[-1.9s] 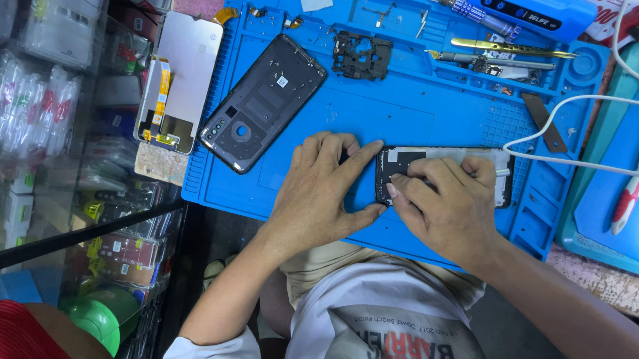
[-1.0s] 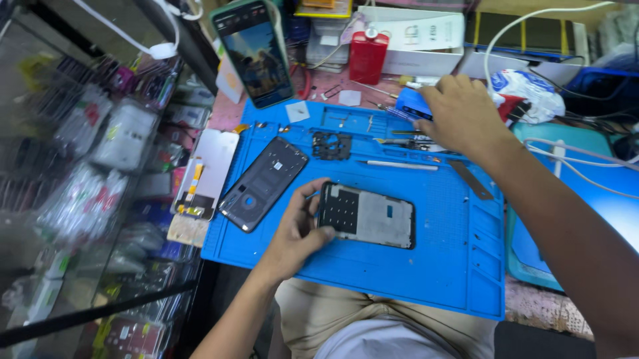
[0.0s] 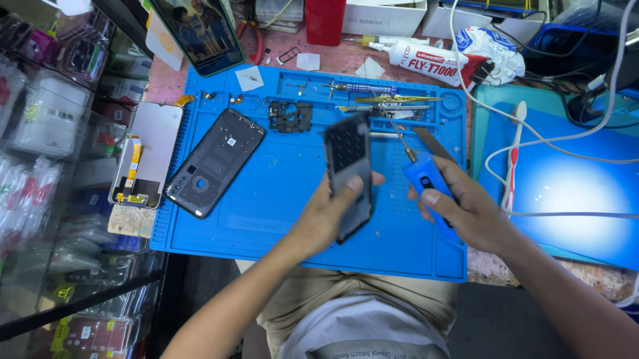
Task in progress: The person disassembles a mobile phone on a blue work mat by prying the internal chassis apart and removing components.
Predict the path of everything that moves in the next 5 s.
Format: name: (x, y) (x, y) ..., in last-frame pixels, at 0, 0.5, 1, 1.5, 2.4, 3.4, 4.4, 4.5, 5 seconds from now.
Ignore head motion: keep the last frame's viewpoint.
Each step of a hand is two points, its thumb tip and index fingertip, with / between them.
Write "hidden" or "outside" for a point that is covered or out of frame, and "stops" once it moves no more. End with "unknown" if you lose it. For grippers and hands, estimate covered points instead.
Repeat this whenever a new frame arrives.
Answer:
phone chassis with silver plate: (349, 175) (284, 148) (279, 154) (288, 155) (292, 157) (297, 158) stops
blue electric glue remover tool: (431, 191) (407, 223) (409, 226) (411, 226) (411, 225) (406, 215) (403, 215) (403, 215) (397, 206)
left hand: (358, 178)/(372, 173) (232, 140)/(306, 123) (229, 150)/(303, 126) (242, 150)/(314, 133) (246, 148)/(319, 134) (251, 146)/(323, 136) (255, 152)/(315, 139) stops
right hand: (429, 194)/(419, 166) (399, 242)/(394, 192) (406, 244)/(402, 199) (404, 243)/(402, 195) (406, 243)/(402, 196) (398, 232)/(399, 186) (394, 231)/(396, 187) (394, 231)/(396, 185) (388, 223)/(392, 177)

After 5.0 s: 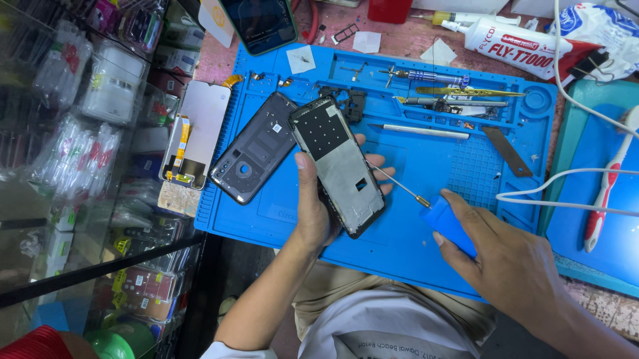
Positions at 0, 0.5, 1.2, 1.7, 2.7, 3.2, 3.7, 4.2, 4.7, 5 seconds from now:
phone chassis with silver plate: (337, 167) (339, 169) (340, 171) (337, 171) (342, 174) (345, 176) (352, 183) (377, 268) (369, 274) (355, 276)
blue electric glue remover tool: (448, 225) (448, 219) (445, 218) (446, 219) (450, 215) (453, 212) (461, 210) (495, 283) (501, 282) (505, 280)
left hand: (292, 160)/(360, 139) (291, 156)/(368, 146) (300, 162)/(366, 142) (289, 155)/(369, 147) (294, 157)/(375, 153) (300, 159)/(379, 155) (309, 160)/(386, 163) (336, 237)/(411, 254) (334, 234)/(408, 263) (324, 228)/(395, 262)
right hand: (435, 242)/(446, 191) (435, 235)/(447, 184) (432, 236)/(443, 184) (435, 236)/(446, 186) (441, 233)/(453, 183) (441, 230)/(455, 181) (448, 229)/(464, 180) (489, 304)/(502, 252) (496, 302)/(502, 247) (490, 294)/(492, 237)

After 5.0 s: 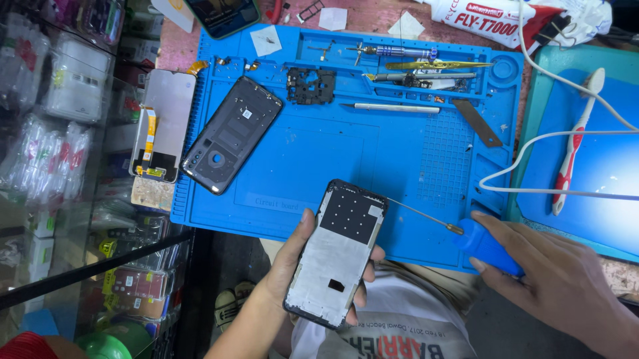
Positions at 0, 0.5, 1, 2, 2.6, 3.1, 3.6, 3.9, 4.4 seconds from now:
phone chassis with silver plate: (335, 254) (329, 248) (332, 247) (352, 246) (278, 183) (269, 174) (267, 179) stops
blue electric glue remover tool: (486, 248) (479, 237) (481, 235) (434, 214) (449, 253) (436, 264) (437, 258) (431, 251) (435, 249)
left hand: (303, 209)/(374, 238) (304, 200)/(368, 226) (308, 198)/(371, 231) (268, 192)/(364, 201) (297, 190)/(302, 128) (269, 177)/(289, 125) (258, 184)/(291, 134) (259, 184)/(295, 135) (259, 192)/(300, 138)
right hand: (472, 263)/(472, 207) (476, 257)/(472, 206) (476, 255)/(475, 203) (434, 225)/(405, 197) (441, 275)/(440, 220) (433, 285)/(432, 234) (433, 278)/(431, 229) (426, 272)/(423, 222) (429, 266)/(426, 218)

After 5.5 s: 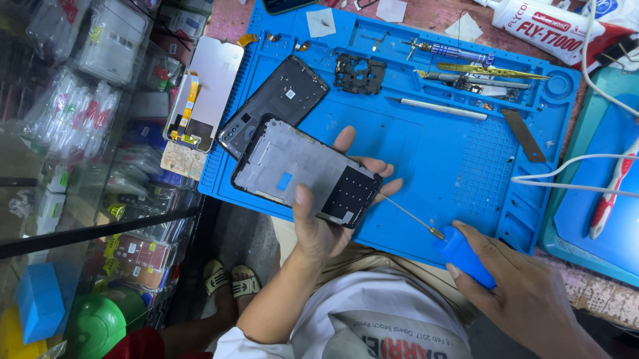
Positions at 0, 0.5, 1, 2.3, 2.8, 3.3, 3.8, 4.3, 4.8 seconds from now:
phone chassis with silver plate: (307, 171) (314, 159) (353, 139) (361, 151) (355, 163) (364, 163) (358, 149) (363, 151) (363, 153)
blue electric glue remover tool: (462, 255) (471, 259) (492, 256) (482, 251) (482, 244) stops
left hand: (297, 191)/(349, 132) (252, 188)/(361, 137) (310, 123)/(388, 138) (319, 139)/(387, 142) (307, 178)/(374, 142) (317, 172)/(389, 143) (316, 143)/(385, 136) (320, 147)/(392, 142) (319, 146)/(392, 141)
right hand: (450, 273)/(459, 223) (458, 277)/(467, 228) (481, 276)/(486, 228) (474, 270)/(480, 220) (471, 258)/(486, 215) (471, 256)/(488, 214) (469, 261)/(483, 216) stops

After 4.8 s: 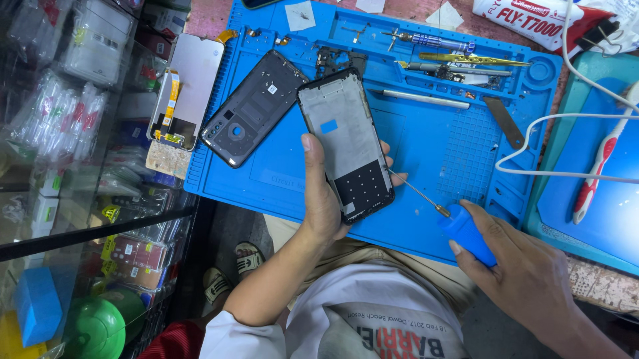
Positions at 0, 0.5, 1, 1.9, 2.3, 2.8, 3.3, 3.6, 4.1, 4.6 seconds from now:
phone chassis with silver plate: (345, 146) (350, 153) (354, 161) (362, 183) (430, 164) (411, 166) (411, 166) (411, 166) (426, 165) (319, 115)
blue electric glue remover tool: (466, 234) (467, 233) (468, 233) (472, 233) (494, 259) (422, 274) (366, 284) (416, 311) (482, 297) (469, 241)
left hand: (300, 140)/(375, 133) (307, 148)/(378, 142) (310, 153)/(383, 149) (320, 173)/(388, 171) (431, 158)/(426, 139) (374, 197)/(378, 194) (158, 189)/(177, 187) (252, 171)/(248, 182) (414, 189)/(401, 144) (322, 125)/(350, 106)
right hand: (457, 248)/(469, 205) (458, 247)/(471, 205) (457, 248)/(472, 204) (460, 249)/(475, 203) (479, 271)/(493, 227) (415, 288)/(414, 243) (361, 305)/(366, 262) (411, 323)/(417, 279) (480, 306)/(484, 262) (458, 256)/(471, 207)

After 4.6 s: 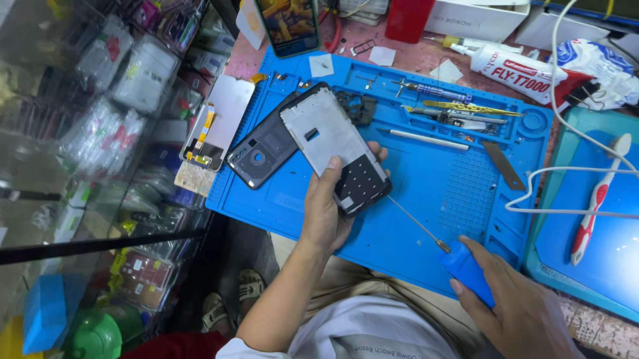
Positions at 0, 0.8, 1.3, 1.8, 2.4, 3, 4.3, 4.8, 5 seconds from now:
phone chassis with silver plate: (334, 148) (287, 161) (287, 161) (290, 164) (291, 163) (287, 178) (354, 239) (357, 257) (355, 259)
blue electric glue remover tool: (466, 272) (429, 266) (431, 264) (432, 262) (430, 266) (431, 265) (475, 271) (468, 281) (469, 282)
left hand: (336, 156)/(361, 142) (279, 185)/(314, 138) (273, 183)/(313, 136) (252, 186)/(313, 142) (255, 185)/(316, 141) (272, 215)/(300, 154) (407, 262)/(331, 192) (407, 266)/(374, 212) (402, 272)/(372, 218)
right hand: (456, 287)/(468, 240) (417, 277)/(429, 233) (423, 278)/(430, 232) (421, 275)/(432, 230) (419, 279)/(427, 232) (420, 280)/(428, 230) (465, 287)/(474, 237) (464, 303)/(468, 250) (464, 305)/(468, 254)

